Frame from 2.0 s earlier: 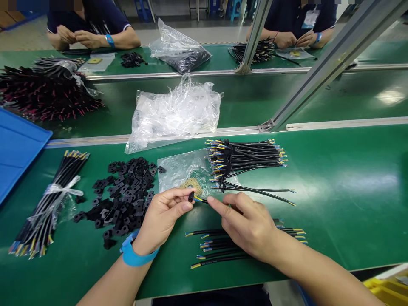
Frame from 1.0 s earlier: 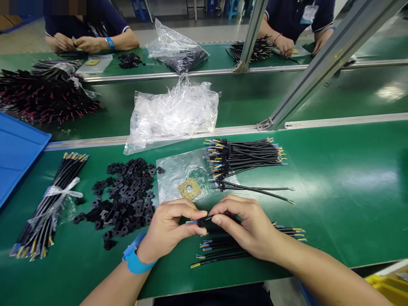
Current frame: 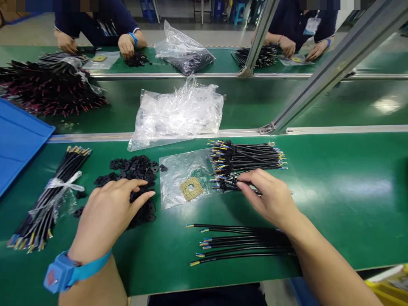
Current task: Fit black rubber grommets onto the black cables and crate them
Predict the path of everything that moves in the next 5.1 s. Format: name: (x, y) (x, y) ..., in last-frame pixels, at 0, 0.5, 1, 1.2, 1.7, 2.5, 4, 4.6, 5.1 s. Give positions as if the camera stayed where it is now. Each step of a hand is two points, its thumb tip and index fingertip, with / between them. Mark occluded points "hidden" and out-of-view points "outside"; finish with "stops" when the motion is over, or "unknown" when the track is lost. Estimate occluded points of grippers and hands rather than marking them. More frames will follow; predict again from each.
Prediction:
black cable: (233, 227) (233, 227) (234, 222) (232, 226) (236, 204) (229, 205) (240, 216) (250, 186) hidden
black rubber grommet: hidden hidden hidden (159, 186) (163, 191) (188, 188) (213, 213) (225, 182) hidden
black cable: hidden hidden hidden hidden hidden (246, 231) (246, 231) (246, 231) (238, 210)
left hand: (152, 191)/(148, 185) (147, 188)/(150, 189) (160, 183)/(165, 183) (158, 186)/(164, 182) (156, 192)/(166, 188) (187, 190)/(193, 180) (210, 214)/(217, 212) (162, 171)/(165, 165) (160, 169)/(159, 167)
right hand: (242, 182)/(237, 182) (236, 184)/(235, 180) (214, 225)/(213, 224) (210, 228)/(211, 229) (217, 202)/(206, 200) (229, 204)/(210, 198) (215, 212)/(215, 222) (233, 189)/(232, 185) (215, 208)/(213, 209)

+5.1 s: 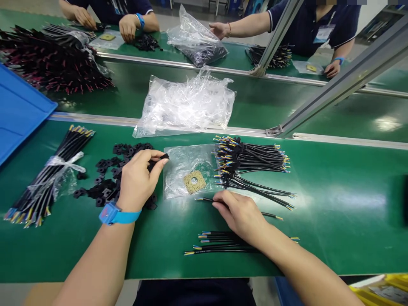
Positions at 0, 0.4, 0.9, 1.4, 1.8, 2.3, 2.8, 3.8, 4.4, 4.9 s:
black cable: (239, 207) (240, 203) (239, 199) (236, 203) (237, 205) (243, 206) (241, 210) (254, 184) hidden hidden
black rubber grommet: (164, 157) (165, 157) (186, 174) (192, 183) (192, 189) (196, 195) (205, 204) (229, 177) hidden hidden
left hand: (165, 159)/(163, 157) (169, 160)/(166, 153) (187, 174)/(190, 170) (190, 184)/(197, 181) (201, 194)/(198, 183) (202, 204)/(202, 192) (214, 214)/(212, 200) (144, 157)/(145, 153) (159, 175)/(161, 176) (165, 181)/(170, 181)
right hand: (216, 203)/(214, 203) (218, 195)/(208, 193) (227, 194)/(213, 182) (229, 199)/(213, 189) (229, 202)/(216, 189) (234, 201)/(222, 192) (225, 216)/(217, 206) (240, 185)/(238, 181) (223, 231)/(226, 233) (225, 218)/(227, 228)

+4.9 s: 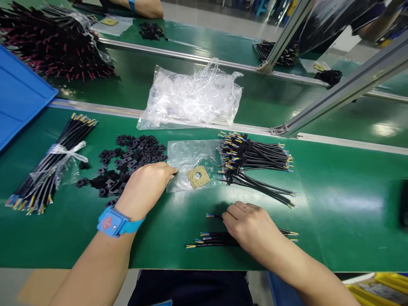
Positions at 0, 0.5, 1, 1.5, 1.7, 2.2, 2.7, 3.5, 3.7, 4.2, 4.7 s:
black cable: (252, 223) (243, 198) (239, 197) (242, 199) (244, 200) (240, 211) (247, 203) (253, 206) stops
black rubber grommet: (175, 173) (179, 165) (196, 173) (201, 183) (202, 185) (215, 201) (227, 197) (224, 202) stops
black cable: hidden hidden hidden hidden hidden hidden hidden (248, 237) (243, 228) (246, 199) (246, 196)
black rubber grommet: hidden hidden hidden hidden hidden hidden hidden (165, 158) (165, 157) (185, 165) (197, 170)
left hand: (169, 174)/(174, 175) (178, 167)/(180, 163) (199, 176)/(195, 171) (204, 187)/(201, 180) (204, 189)/(202, 183) (215, 202)/(215, 198) (203, 196)/(203, 179) (160, 162)/(162, 160) (160, 156)/(162, 153) (187, 168)/(186, 160) (196, 174)/(199, 162)
right hand: (228, 214)/(230, 223) (222, 190)/(212, 186) (231, 193)/(217, 180) (235, 194)/(219, 184) (237, 196)/(222, 185) (227, 205)/(221, 204) (233, 199)/(228, 199) (225, 244)/(229, 241) (222, 227)/(224, 230) (226, 189)/(215, 184) (234, 191)/(218, 180)

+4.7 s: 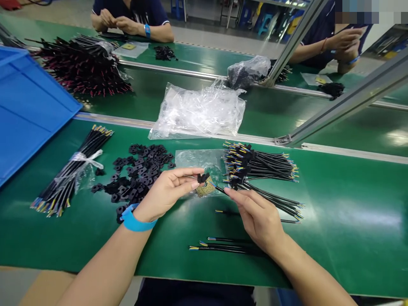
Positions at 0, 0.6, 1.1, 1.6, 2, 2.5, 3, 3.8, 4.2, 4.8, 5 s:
black cable: (250, 205) (246, 209) (248, 212) (254, 225) (256, 216) (269, 193) (267, 198) hidden hidden hidden hidden
black rubber grommet: (203, 178) (201, 185) (212, 197) (221, 217) (230, 210) (240, 186) (238, 200) hidden hidden hidden hidden
black cable: hidden hidden hidden hidden hidden (254, 242) (251, 238) (245, 203) (247, 203) (249, 209) (250, 207)
black rubber grommet: hidden hidden hidden hidden hidden hidden (189, 167) (191, 169) (205, 176) (207, 179) (208, 182)
left hand: (201, 182)/(204, 171) (204, 189)/(207, 177) (215, 201)/(219, 188) (225, 224)/(230, 212) (227, 226)/(235, 201) (225, 203)/(231, 202) (189, 171)/(189, 173) (190, 173)/(187, 175) (207, 180)/(198, 185) (210, 183)/(201, 187) (206, 187)/(202, 189)
right hand: (239, 199)/(223, 188) (239, 204)/(224, 196) (236, 206)/(226, 199) (232, 217)/(227, 222) (240, 213)/(235, 217) (251, 193)/(250, 189) (228, 228)/(229, 236) (233, 197)/(220, 187) (238, 199)/(222, 186) (238, 207)/(220, 194) (246, 204)/(224, 195)

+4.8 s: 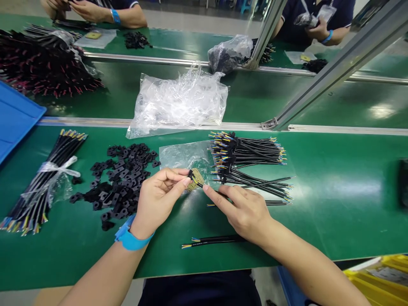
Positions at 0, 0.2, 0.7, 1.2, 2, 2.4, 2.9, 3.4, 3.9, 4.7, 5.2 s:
black cable: (236, 199) (237, 197) (243, 192) (248, 203) (253, 198) hidden hidden hidden hidden hidden hidden
black rubber grommet: (190, 174) (192, 177) (198, 180) (211, 197) (226, 193) hidden hidden hidden hidden hidden hidden
black cable: hidden hidden hidden hidden (233, 242) (232, 239) (236, 228) (235, 229) (235, 199) (231, 194) (234, 197)
black rubber grommet: hidden hidden hidden hidden hidden hidden (162, 169) (160, 172) (159, 162) (178, 171) (188, 180)
left hand: (193, 178)/(185, 183) (191, 182)/(188, 185) (196, 188)/(194, 190) (208, 202)/(205, 207) (142, 159)/(143, 156) (152, 164)/(153, 159) (158, 172)/(159, 174) (153, 175)/(162, 167) (158, 166)/(161, 155) (179, 173)/(184, 167) (192, 184)/(192, 177)
right hand: (225, 198)/(206, 188) (233, 194)/(210, 187) (235, 189)/(218, 183) (222, 197)/(216, 199) (232, 194)/(227, 194) (218, 234)/(221, 229) (216, 229)/(218, 231) (211, 226)/(212, 228) (220, 193)/(207, 188) (225, 192)/(207, 177) (227, 195)/(209, 182)

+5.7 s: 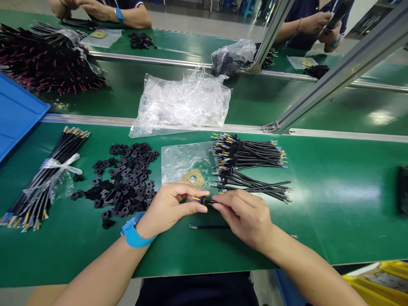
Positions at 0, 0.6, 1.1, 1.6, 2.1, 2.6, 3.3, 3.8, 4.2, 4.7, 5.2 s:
black rubber grommet: (204, 201) (209, 210) (215, 202) hidden hidden hidden hidden hidden hidden hidden hidden
black cable: (242, 228) (242, 228) (242, 228) (245, 230) (238, 198) (244, 204) (238, 198) (238, 198) (240, 202) (238, 207) (242, 208)
black rubber grommet: hidden hidden hidden hidden (166, 174) (171, 180) (190, 177) (194, 180) (199, 183) (211, 199) (217, 202)
left hand: (210, 208)/(208, 195) (215, 215)/(215, 205) (202, 213)/(205, 192) (150, 182)/(147, 179) (166, 175)/(166, 177) (174, 182)/(176, 175) (192, 176)/(185, 181) (187, 185)/(188, 186) (193, 188)/(193, 190) (205, 202)/(207, 208) (209, 208)/(211, 203)
right hand: (218, 204)/(212, 201) (212, 208)/(211, 218) (223, 201)/(220, 204) (212, 229)/(217, 236) (217, 192)/(210, 193) (219, 193)/(209, 185) (227, 196)/(211, 183) (227, 194)/(211, 180) (225, 199)/(211, 185) (219, 203)/(213, 204) (218, 203)/(218, 213)

